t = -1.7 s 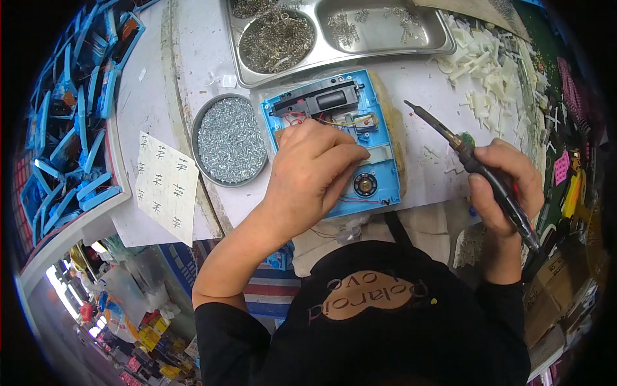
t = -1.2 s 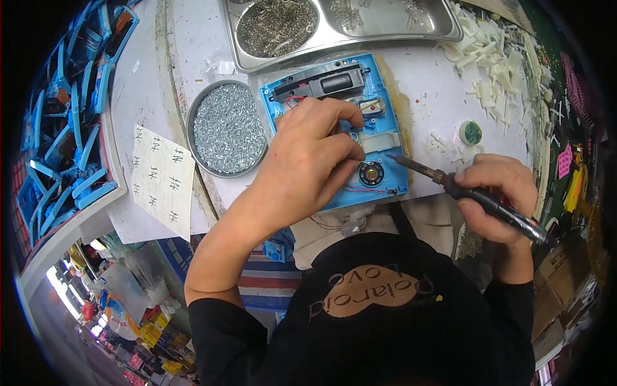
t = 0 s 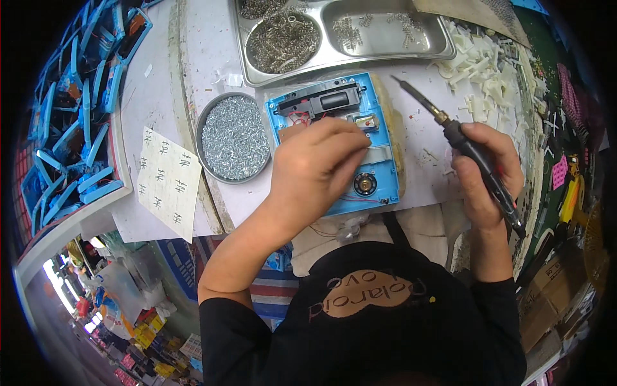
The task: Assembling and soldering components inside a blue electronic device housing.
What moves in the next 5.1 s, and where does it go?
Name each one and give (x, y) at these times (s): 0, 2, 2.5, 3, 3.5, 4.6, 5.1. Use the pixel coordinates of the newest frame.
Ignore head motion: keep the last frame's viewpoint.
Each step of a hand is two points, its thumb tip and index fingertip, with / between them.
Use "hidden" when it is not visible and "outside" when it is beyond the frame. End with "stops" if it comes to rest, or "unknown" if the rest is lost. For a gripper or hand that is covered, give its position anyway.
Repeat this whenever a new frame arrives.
black soldering iron: (461, 143) (440, 172) (467, 176) (446, 174) (443, 173) (597, 200) hidden
left hand: (355, 152)/(363, 139) (348, 175)/(356, 166) (344, 176)/(351, 167) (348, 178)/(353, 169) (350, 179)/(352, 171) (327, 177)/(340, 163) (327, 173)/(331, 160)
right hand: (451, 163)/(462, 123) (427, 181)/(428, 162) (467, 183)/(469, 160) (441, 184)/(441, 164) (431, 181)/(433, 163) (601, 196)/(599, 195) (511, 151)/(514, 134)

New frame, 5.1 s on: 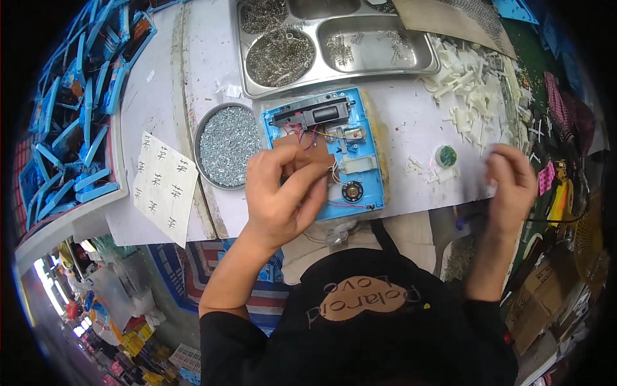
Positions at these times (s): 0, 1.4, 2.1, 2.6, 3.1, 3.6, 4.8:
blue plastic back cover: hidden hidden (521, 12) hidden (503, 93) (249, 96) (321, 157)
left hand: (318, 180)/(322, 167) (343, 164)/(349, 140) (334, 148)/(336, 131) (351, 127)/(353, 114) (340, 142)/(338, 120) (208, 120)/(247, 87) (313, 183)/(272, 142)
right hand: (495, 159)/(498, 142) (365, 134)/(375, 131) (521, 15)/(523, 23) unknown

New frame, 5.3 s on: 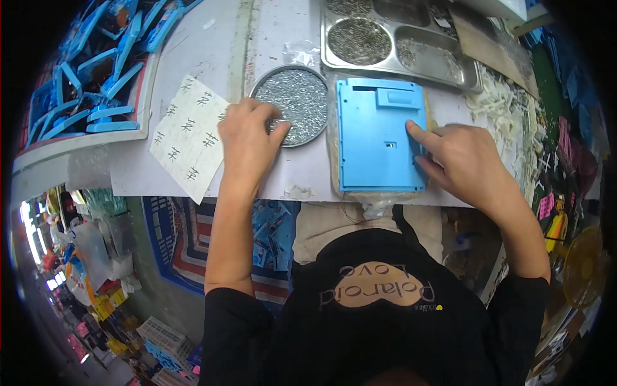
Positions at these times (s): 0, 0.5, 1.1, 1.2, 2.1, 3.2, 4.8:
dark gray electric screwdriver: outside outside outside hidden hidden hidden (481, 23)
left hand: (286, 118)/(279, 110) (281, 114)/(276, 114) (346, 102)/(331, 107) (346, 101)/(329, 104) (373, 152)/(368, 150) (283, 104)/(280, 102) (311, 121)/(311, 117)
right hand: (426, 157)/(418, 128) (312, 93)/(315, 88) (430, 82)/(426, 78) (431, 85)/(425, 78) (399, 156)/(396, 137) (427, 136)/(430, 128) unknown

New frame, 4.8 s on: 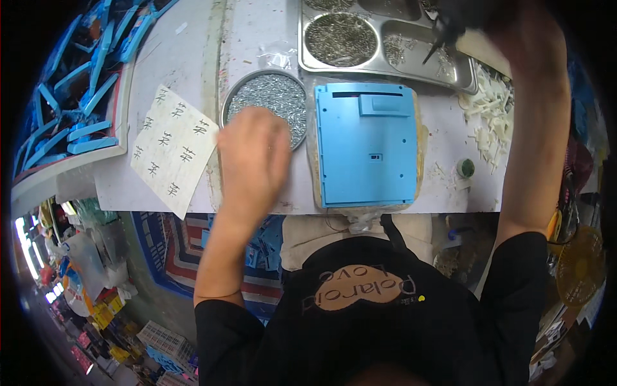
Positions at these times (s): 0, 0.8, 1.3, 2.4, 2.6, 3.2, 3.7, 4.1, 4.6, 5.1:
dark gray electric screwdriver: (472, 14) (548, 197) (520, 235) (500, 237) (533, 175) (518, 204) (511, 85) (560, 132) (553, 179) (511, 76)
left hand: (286, 134)/(284, 130) (353, 190)/(348, 175) (243, 107)/(239, 105) (366, 189)/(353, 180) (365, 187)/(354, 178) (366, 192)/(356, 182) (365, 192)/(355, 182) (361, 167)/(358, 171) (327, 151)/(359, 164) (334, 178)/(323, 175)

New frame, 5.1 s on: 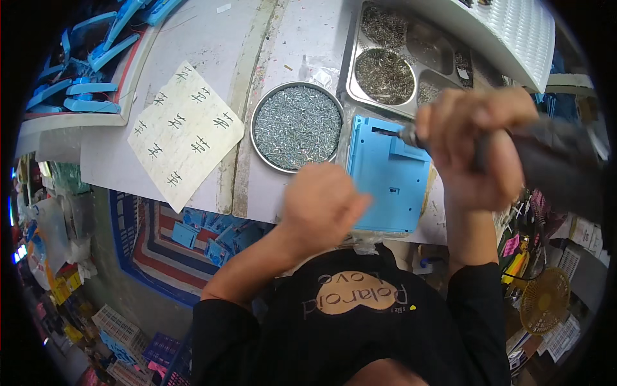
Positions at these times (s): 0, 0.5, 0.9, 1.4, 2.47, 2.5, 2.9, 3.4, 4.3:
dark gray electric screwdriver: (525, 159) (478, 99) (474, 117) (511, 205) (481, 235) (482, 250) (474, 299) (457, 303) (528, 214)
left hand: (358, 203)/(351, 199) (373, 210)/(368, 208) (374, 206)/(369, 202) (359, 190)/(360, 182) (335, 204)/(335, 197) (340, 212)/(340, 206) (341, 223)/(344, 219) (342, 230)/(338, 228) (385, 202)/(394, 193)
right hand: (505, 149)/(479, 115) (375, 88)/(389, 95) (363, 121)/(387, 122) (499, 239)/(467, 184) (385, 261)/(392, 226) (414, 282)/(409, 236) (429, 338)/(424, 283) (409, 338)/(408, 284) (508, 195)/(505, 180)

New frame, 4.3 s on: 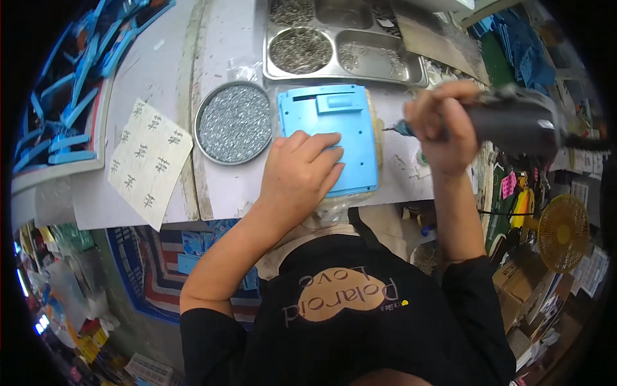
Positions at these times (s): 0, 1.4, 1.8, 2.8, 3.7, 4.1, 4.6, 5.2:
blue device housing with circuit board and speaker: (328, 142) (178, 274) hidden hidden hidden hidden hidden hidden
blue plastic back cover: (328, 139) (176, 273) hidden hidden hidden hidden hidden hidden
dark gray electric screwdriver: (492, 124) (492, 54) (489, 44) outside stops
blue device housing with brown circuit board: hidden (53, 105) (79, 68) (342, 133) (328, 142) (327, 141) (326, 144) (324, 147)
left hand: (335, 167)/(339, 155) (182, 268)/(176, 278) (100, 58)/(90, 55) (325, 234)/(320, 207) (326, 203)/(330, 173) (355, 201)/(367, 182) (294, 225)/(287, 225) (295, 212)/(295, 202)
right hand: (449, 104)/(438, 90) (460, 47)/(451, 33) (463, 60)/(469, 19) (372, 108)/(354, 120) (370, 176)/(391, 116) (393, 241)/(375, 196) (311, 213)/(306, 189) (383, 124)/(389, 112)

